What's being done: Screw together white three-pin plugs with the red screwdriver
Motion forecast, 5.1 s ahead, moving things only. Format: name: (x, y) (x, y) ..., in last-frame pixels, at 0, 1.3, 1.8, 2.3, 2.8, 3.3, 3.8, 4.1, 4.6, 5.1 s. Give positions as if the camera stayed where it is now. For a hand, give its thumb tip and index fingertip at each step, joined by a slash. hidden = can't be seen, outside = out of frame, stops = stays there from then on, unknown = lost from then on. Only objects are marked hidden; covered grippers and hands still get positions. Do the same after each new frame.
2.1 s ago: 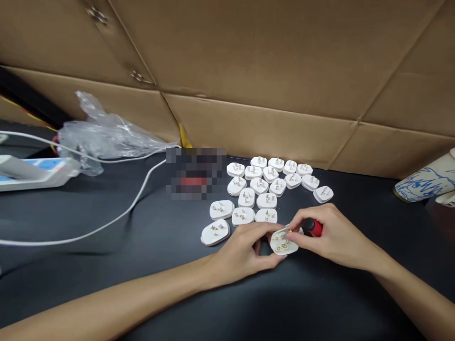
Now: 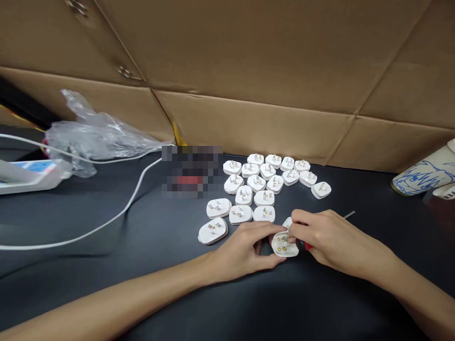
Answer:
red and black screwdriver: (309, 245) (307, 253) (322, 241) (314, 246) (313, 251) (308, 248) (368, 213) (339, 217) (339, 214) (335, 217)
right hand: (316, 235)/(301, 248) (319, 240)/(306, 255) (320, 237)/(314, 250) (321, 238)/(307, 251) (318, 239)/(303, 251) (306, 239)/(302, 248) (354, 190)/(358, 220) (326, 197)/(334, 221) (329, 192)/(334, 216) (326, 198)/(333, 219)

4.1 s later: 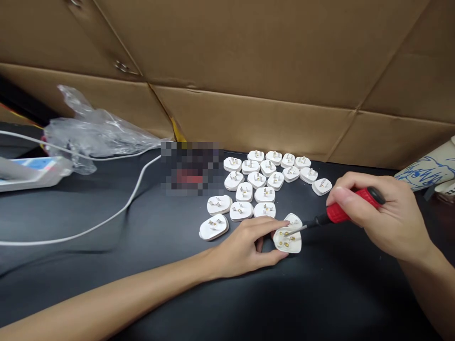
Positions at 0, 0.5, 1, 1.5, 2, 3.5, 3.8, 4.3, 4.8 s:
red and black screwdriver: (341, 211) (341, 208) (336, 211) (330, 228) (323, 237) (325, 213) (331, 219) (328, 210) (328, 222)
white plug base with brass terminals: (287, 241) (286, 240) (287, 240) (288, 249) (289, 269) (287, 242) (288, 243) (288, 245) (286, 241)
left hand: (287, 252)/(293, 227) (285, 251)/(291, 228) (286, 253)/(291, 229) (286, 257)/(292, 244) (282, 274)/(289, 260) (290, 258)/(290, 240) (290, 258)/(295, 238) (291, 259)/(292, 240) (290, 257)/(290, 238)
right hand: (327, 191)/(336, 216) (330, 187)/(335, 211) (328, 193)/(335, 214) (309, 228)/(321, 237) (295, 246)/(318, 248) (311, 219)/(322, 219) (316, 220)/(329, 222) (319, 209)/(327, 210) (321, 222)/(327, 226)

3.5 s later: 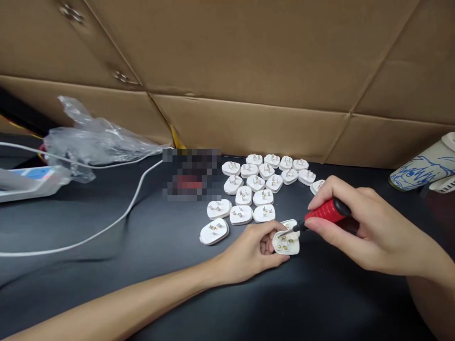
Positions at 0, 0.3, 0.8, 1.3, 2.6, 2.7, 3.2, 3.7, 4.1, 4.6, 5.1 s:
red and black screwdriver: (321, 214) (326, 220) (323, 211) (324, 223) (321, 220) (321, 215) (322, 213) (310, 202) (309, 207) (311, 203) (308, 203)
right hand: (308, 220)/(318, 220) (313, 221)/(324, 223) (315, 210)/(323, 211) (317, 223)/(323, 227) (323, 215)/(322, 222) (320, 214)/(326, 220) (315, 209)/(323, 214) (304, 204)/(312, 183) (304, 212)/(292, 192) (309, 207)/(291, 175) (306, 210)/(293, 175)

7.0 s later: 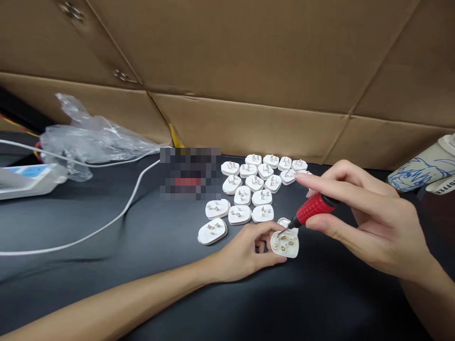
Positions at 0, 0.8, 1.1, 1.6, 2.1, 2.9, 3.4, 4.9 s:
right hand: (307, 220)/(292, 181) (314, 217)/(292, 189) (316, 219)/(292, 191) (313, 218)/(292, 194) (310, 216)/(299, 192) (321, 206)/(304, 190) (319, 211)/(301, 203) (312, 210)/(301, 192)

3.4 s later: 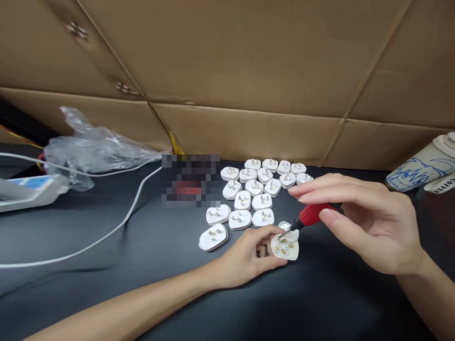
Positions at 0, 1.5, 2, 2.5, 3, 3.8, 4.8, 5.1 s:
red and black screwdriver: (309, 215) (310, 210) (349, 177) (298, 239) (291, 242) (318, 224) (309, 223) (310, 226)
left hand: (289, 262)/(288, 243) (289, 261)/(287, 242) (288, 263)/(290, 241) (288, 262)/(290, 242) (287, 261)/(286, 246) (286, 257)/(284, 238) (285, 268)/(281, 253) (285, 264)/(282, 250)
right hand: (316, 215)/(298, 208) (309, 214)/(297, 197) (332, 185)/(348, 145) (291, 239)/(297, 248) (286, 243)/(285, 249) (314, 230)/(313, 237) (300, 230)/(304, 235) (290, 235)/(289, 237)

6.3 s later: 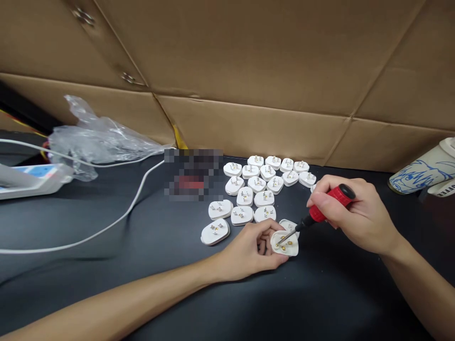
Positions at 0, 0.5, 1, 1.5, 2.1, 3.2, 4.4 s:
red and black screwdriver: (321, 209) (324, 212) (319, 206) (314, 206) (314, 204) (313, 203) (312, 212)
right hand: (305, 195)/(315, 215) (311, 220)/(322, 215) (311, 215)/(303, 185) (315, 212)/(308, 178) (315, 210)/(306, 177) (310, 205)/(304, 174) (316, 221)/(296, 185)

